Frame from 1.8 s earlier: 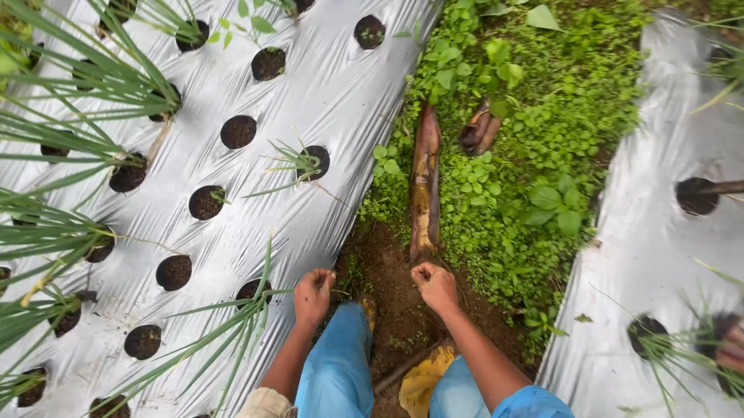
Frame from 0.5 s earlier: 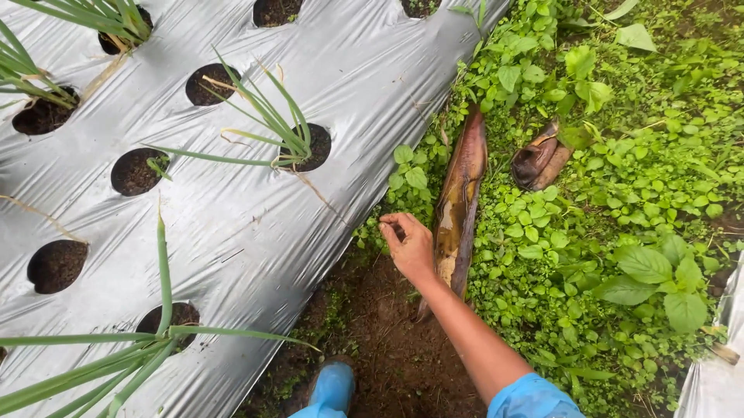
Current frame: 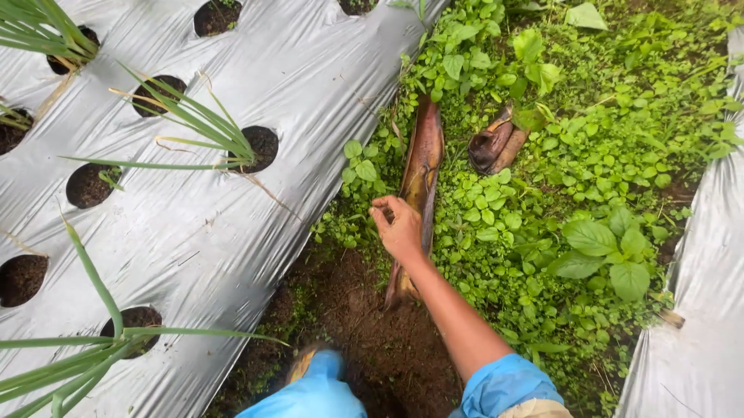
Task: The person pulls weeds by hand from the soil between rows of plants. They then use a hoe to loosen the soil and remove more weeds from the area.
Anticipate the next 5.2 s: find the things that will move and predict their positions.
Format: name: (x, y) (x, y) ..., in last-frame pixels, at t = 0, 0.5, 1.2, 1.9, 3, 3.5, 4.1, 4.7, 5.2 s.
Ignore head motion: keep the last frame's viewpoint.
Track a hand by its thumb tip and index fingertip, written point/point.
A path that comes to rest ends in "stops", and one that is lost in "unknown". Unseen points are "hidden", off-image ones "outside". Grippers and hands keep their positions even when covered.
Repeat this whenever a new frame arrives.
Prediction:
thin wilted green onion stalk: (223, 113) (223, 113) (223, 113) (223, 113) (223, 113) (223, 113) (249, 136) (242, 134) (250, 142)
right hand: (373, 214)/(374, 211) (360, 212)/(360, 210) (274, 201)/(275, 196) (257, 177)/(260, 182) (246, 170)/(244, 169) (252, 184)/(250, 184) (280, 165)/(280, 164) (250, 149)/(255, 151) (258, 154)/(268, 156)

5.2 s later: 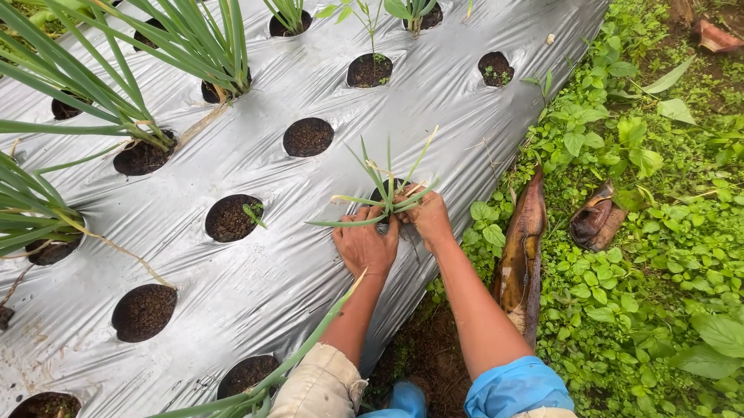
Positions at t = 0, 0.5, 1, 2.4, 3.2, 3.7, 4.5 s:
thin wilted green onion stalk: (418, 192) (414, 192) (412, 198) (423, 183) (428, 190) (509, 262) (676, 390)
left hand: (391, 220)/(384, 210) (391, 219)/(384, 210) (389, 219)/(386, 205) (390, 220)/(386, 206) (389, 216)/(385, 207) (394, 216)/(379, 206) (648, 326)/(641, 316)
right hand: (389, 197)/(396, 200) (390, 202)/(397, 199) (393, 201)/(397, 200) (403, 198)/(406, 201) (407, 199)/(406, 202) (488, 277)/(494, 273) (674, 410)/(680, 414)

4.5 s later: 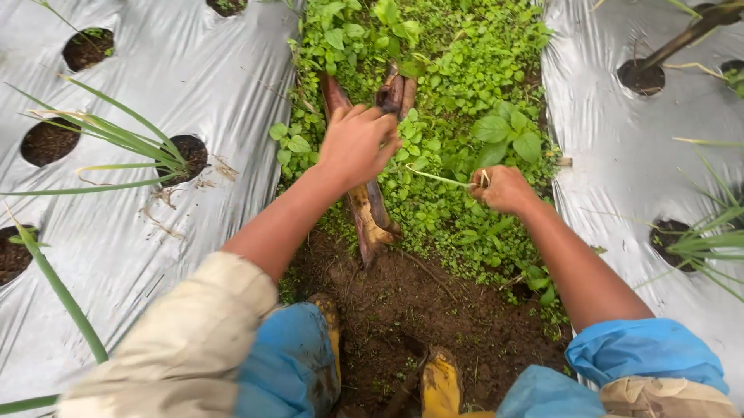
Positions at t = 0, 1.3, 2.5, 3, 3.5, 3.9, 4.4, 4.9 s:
thin wilted green onion stalk: (453, 181) (516, 267) (511, 223) (487, 253) (512, 239) (519, 217) (501, 244) (502, 250)
left hand: (397, 142)/(390, 138) (498, 230)/(495, 228) (488, 264)/(489, 263) (492, 275)/(492, 270) (497, 267)/(495, 257) (498, 264)/(496, 253) (494, 265)/(492, 254) (487, 269)/(486, 257)
right hand: (470, 198)/(474, 198) (548, 262)/(547, 268) (548, 241)/(543, 241) (524, 268)/(522, 263) (557, 250)/(552, 240) (550, 236)/(550, 233) (545, 249)/(535, 240) (542, 253)/(534, 246)

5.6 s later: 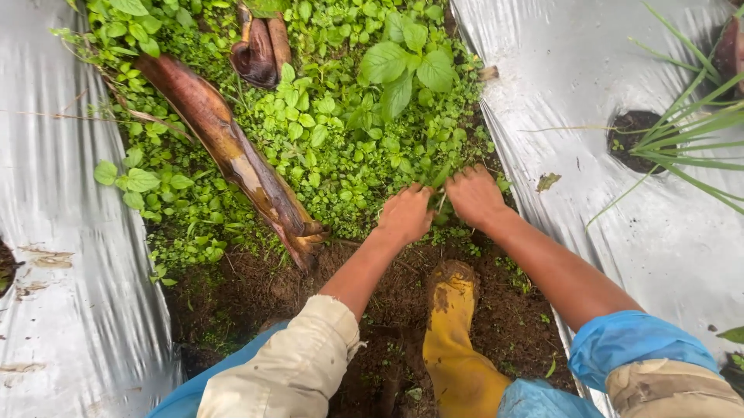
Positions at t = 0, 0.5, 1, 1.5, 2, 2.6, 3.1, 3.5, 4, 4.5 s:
small hand hoe with wooden handle: (392, 369) (392, 369) (392, 369) (392, 369) (392, 369) (392, 369) (392, 369) (392, 369) (388, 386) (392, 385)
thin wilted green onion stalk: (443, 200) (436, 206) (432, 197) (426, 214) (409, 209) (419, 208) (402, 215) (403, 200) (405, 201) (402, 191)
left hand: (431, 214)/(430, 197) (424, 215)/(422, 199) (415, 216)/(413, 202) (421, 224)/(420, 208) (398, 214)/(404, 203) (402, 223)/(405, 210) (400, 251)/(397, 244) (395, 353)/(389, 358) (398, 382)/(395, 374) (396, 372)/(406, 367)
right hand: (456, 191)/(453, 187) (453, 199)/(449, 188) (449, 199)/(444, 186) (445, 215)/(441, 202) (423, 242)/(417, 228) (440, 222)/(437, 213) (433, 242)/(434, 243) (426, 219)/(432, 215) (428, 217)/(429, 196) (421, 203)/(423, 189)

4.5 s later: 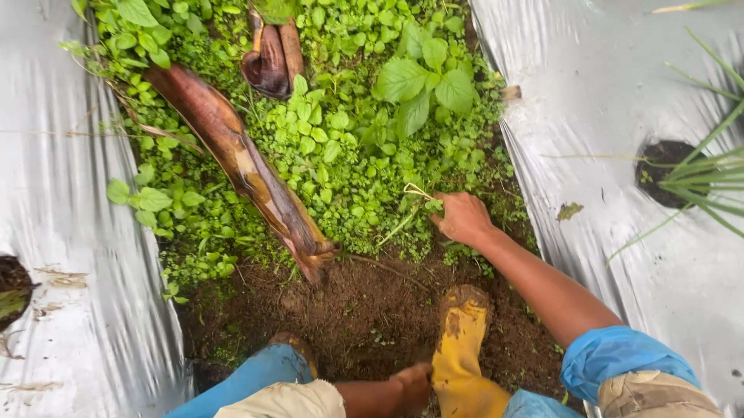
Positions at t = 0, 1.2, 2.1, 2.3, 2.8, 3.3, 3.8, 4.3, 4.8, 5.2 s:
small hand hoe with wooden handle: (401, 401) (397, 314) (388, 319) (394, 307) (405, 294) (430, 268) (445, 280) (536, 226) (512, 235) (502, 237)
thin wilted green onion stalk: (415, 203) (411, 221) (361, 199) stops
left hand: (405, 384)/(415, 379) (395, 276)/(396, 274) (376, 239)/(373, 230) (393, 234)/(390, 226) (381, 214)/(379, 217) (373, 224)/(378, 227) (401, 209)/(406, 218) (457, 208)/(457, 194) (452, 231)/(451, 210) (444, 227)/(439, 213)
right hand: (435, 219)/(437, 204) (444, 226)/(439, 210) (406, 275)/(423, 270) (405, 271)/(424, 276) (400, 248)/(412, 244) (411, 228)/(426, 215) (440, 267)/(457, 266) (504, 254)/(528, 249) (489, 264)/(507, 259) (483, 269)/(499, 265)

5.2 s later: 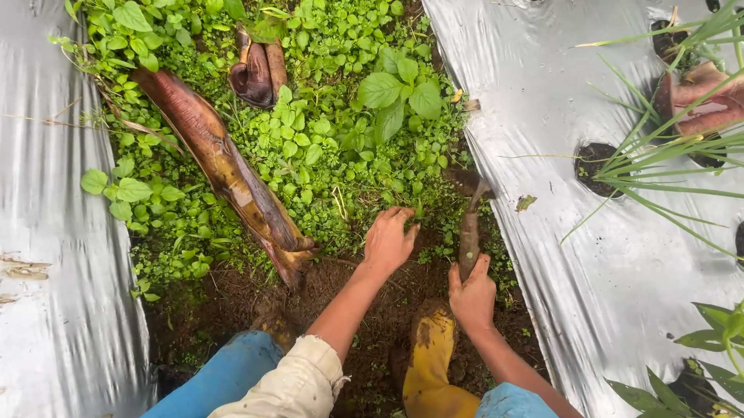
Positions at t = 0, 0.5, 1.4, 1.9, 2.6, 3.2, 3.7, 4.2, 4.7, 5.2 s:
small hand hoe with wooden handle: (471, 218) (456, 227) (475, 187) (477, 184) (459, 150) (477, 155) (471, 155) (460, 170) (463, 172) (468, 178)
left hand: (417, 228)/(412, 216) (412, 226)/(409, 223) (411, 229)/(409, 229) (406, 230)/(404, 230) (405, 230)/(401, 230) (437, 160)/(415, 118) (433, 155)/(426, 146) (429, 169)/(432, 161) (425, 181)/(433, 174) (419, 196)/(426, 192)
right hand: (454, 264)/(468, 261) (443, 270)/(455, 266) (455, 232)/(467, 228) (450, 230)/(465, 225) (448, 204)/(464, 195) (457, 205)/(474, 196) (455, 204)/(470, 195) (450, 218)/(462, 211) (451, 225)/(463, 215) (457, 227)/(472, 216)

